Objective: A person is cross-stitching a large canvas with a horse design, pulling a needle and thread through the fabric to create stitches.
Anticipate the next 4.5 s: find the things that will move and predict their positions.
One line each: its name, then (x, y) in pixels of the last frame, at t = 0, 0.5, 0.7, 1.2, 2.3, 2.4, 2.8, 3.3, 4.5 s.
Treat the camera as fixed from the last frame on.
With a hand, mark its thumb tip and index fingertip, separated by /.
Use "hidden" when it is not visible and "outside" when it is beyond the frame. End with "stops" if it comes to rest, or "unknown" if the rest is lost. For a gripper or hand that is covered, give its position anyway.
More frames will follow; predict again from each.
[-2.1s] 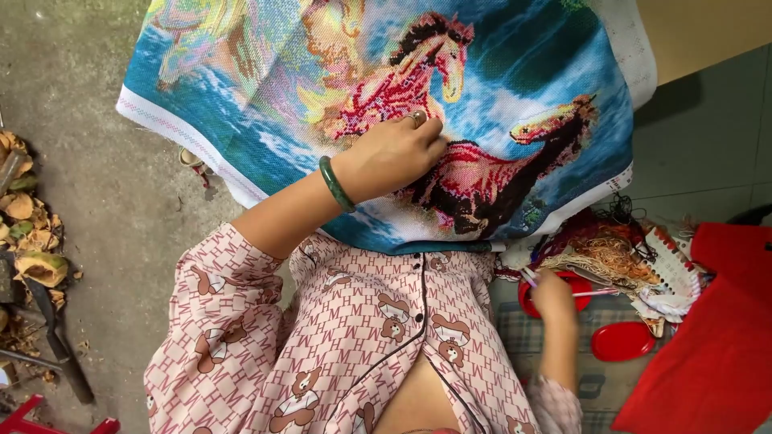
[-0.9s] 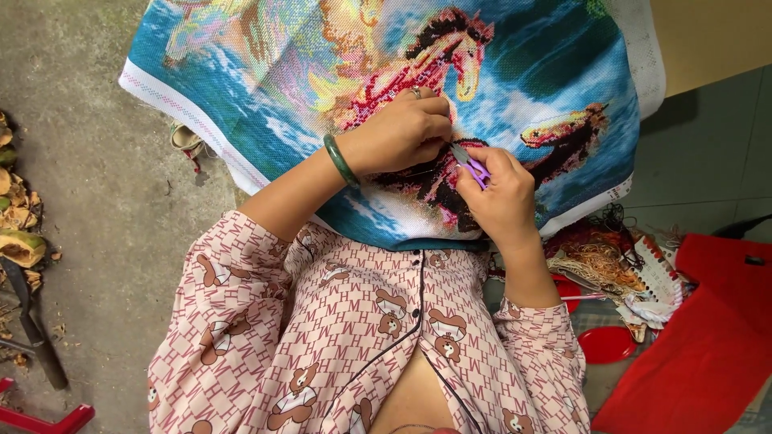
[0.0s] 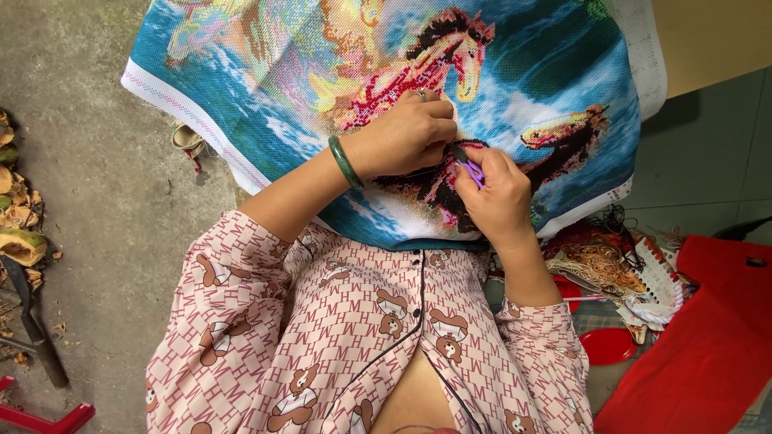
horse cross-stitch canvas: (386, 108) (391, 113) (391, 113) (391, 113) (406, 111) (408, 111) (394, 111) (417, 101) (409, 90)
purple thread snips: (470, 168) (594, 199) (585, 258) hidden hidden hidden hidden hidden hidden
needle with thread: hidden hidden hidden hidden (456, 164) (463, 155) (473, 134) (492, 144) (487, 146)
left hand: (439, 146)/(443, 145) (328, 107)/(326, 108) (53, 104)/(71, 108) (239, 220)/(237, 218) (339, 200)/(325, 186) (338, 205)/(323, 192) (302, 187)/(291, 209) (432, 204)/(426, 204) (460, 166)/(460, 162)
right hand: (462, 164)/(468, 153) (599, 190)/(613, 179) (605, 257)/(598, 253) (485, 276)/(491, 282) (453, 154)/(460, 164) (462, 142)/(466, 157) (475, 126)/(469, 120) (501, 134)/(490, 139) (494, 144)/(496, 134)

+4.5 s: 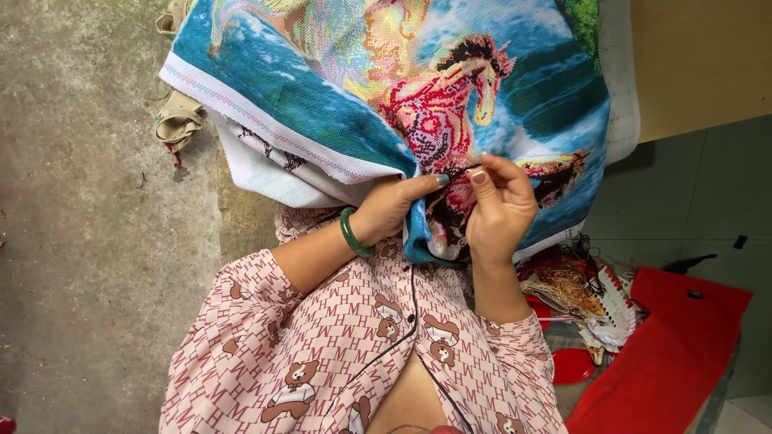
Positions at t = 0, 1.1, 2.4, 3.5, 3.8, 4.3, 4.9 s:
left hand: (441, 186)/(440, 183) (448, 179)/(436, 167) (449, 180)/(431, 164) (449, 183)/(431, 168) (452, 183)/(431, 170) (449, 179)/(426, 169) (451, 181)/(436, 172)
right hand: (476, 169)/(480, 160) (467, 182)/(475, 174) (471, 190)/(463, 178) stops

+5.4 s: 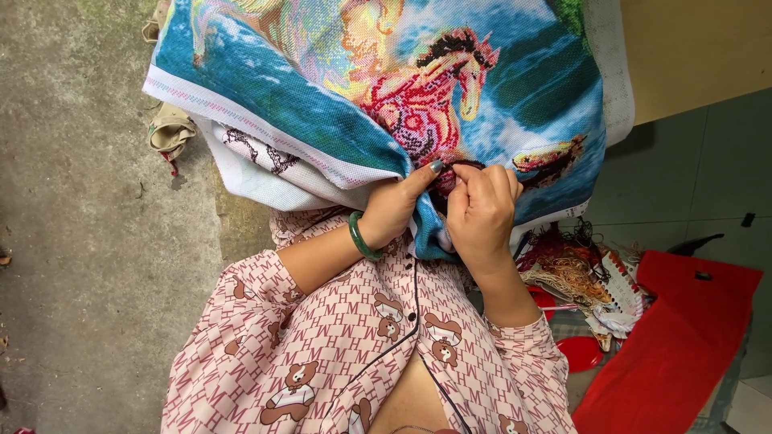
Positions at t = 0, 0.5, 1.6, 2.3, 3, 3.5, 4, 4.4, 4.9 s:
needle with thread: (451, 168) (449, 176) (444, 181) (446, 161) (439, 160) (443, 157) (457, 141) (461, 157) (454, 175)
right hand: (461, 177)/(451, 170) (454, 182)/(452, 180) (449, 176)/(468, 174) (450, 151)/(451, 158) (443, 157)/(454, 142) (446, 156)/(448, 153) (460, 133)/(459, 129) (473, 140)/(483, 128) (450, 182)/(460, 171)

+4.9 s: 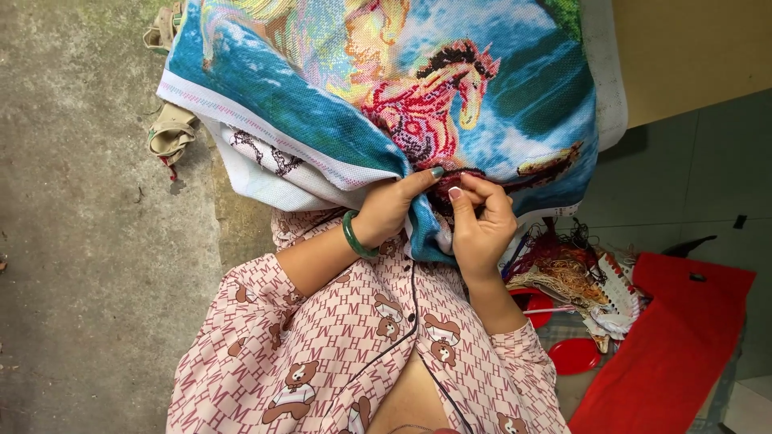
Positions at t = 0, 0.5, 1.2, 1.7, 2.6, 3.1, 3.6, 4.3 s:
needle with thread: (455, 181) (454, 181) (429, 187) (459, 157) (460, 158) (452, 146) stops
right hand: (451, 188)/(461, 177) (453, 189)/(454, 184) (430, 193)/(421, 189) (463, 145)/(464, 143) (462, 149)/(463, 149) (450, 138)/(453, 140) (451, 135)/(454, 136) (448, 129)/(451, 134)

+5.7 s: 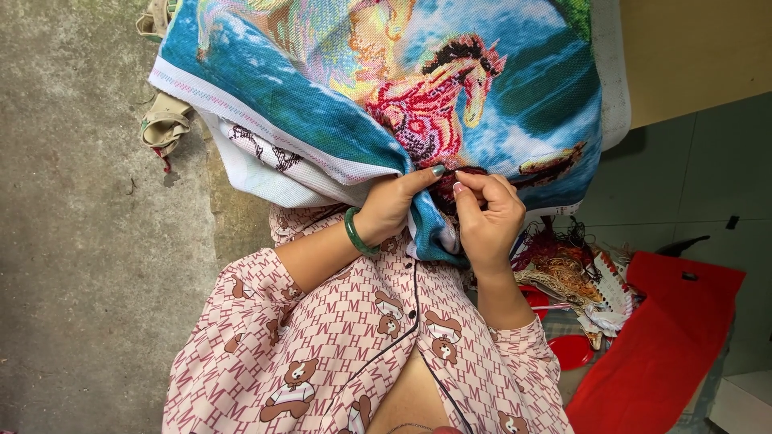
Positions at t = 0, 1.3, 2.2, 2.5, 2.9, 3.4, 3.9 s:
needle with thread: (454, 176) (454, 176) (449, 178) (450, 176) (447, 175) (463, 169) (453, 151)
right hand: (456, 186)/(455, 177) (460, 184)/(458, 173) (452, 185)/(454, 179) (452, 181)/(453, 177) (447, 179)/(450, 177) (469, 163)/(473, 149) (457, 137)/(459, 151)

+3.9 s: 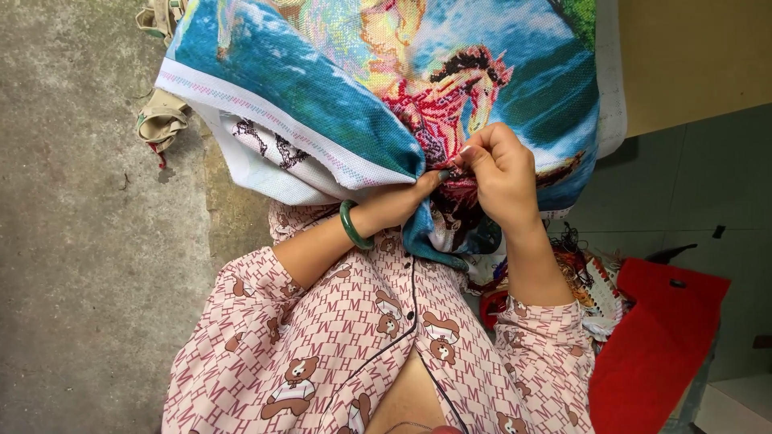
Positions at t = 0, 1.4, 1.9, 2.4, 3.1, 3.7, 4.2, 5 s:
needle with thread: (457, 157) (460, 141) (460, 142) (468, 148) (461, 152) (454, 161) (471, 173) (465, 172)
right hand: (461, 144)/(463, 157) (459, 139)/(461, 129) (462, 137)/(471, 120) (471, 144)/(484, 135) (463, 146)/(486, 128) (453, 157)/(465, 149) (476, 167)/(480, 162) (471, 182)/(464, 173)

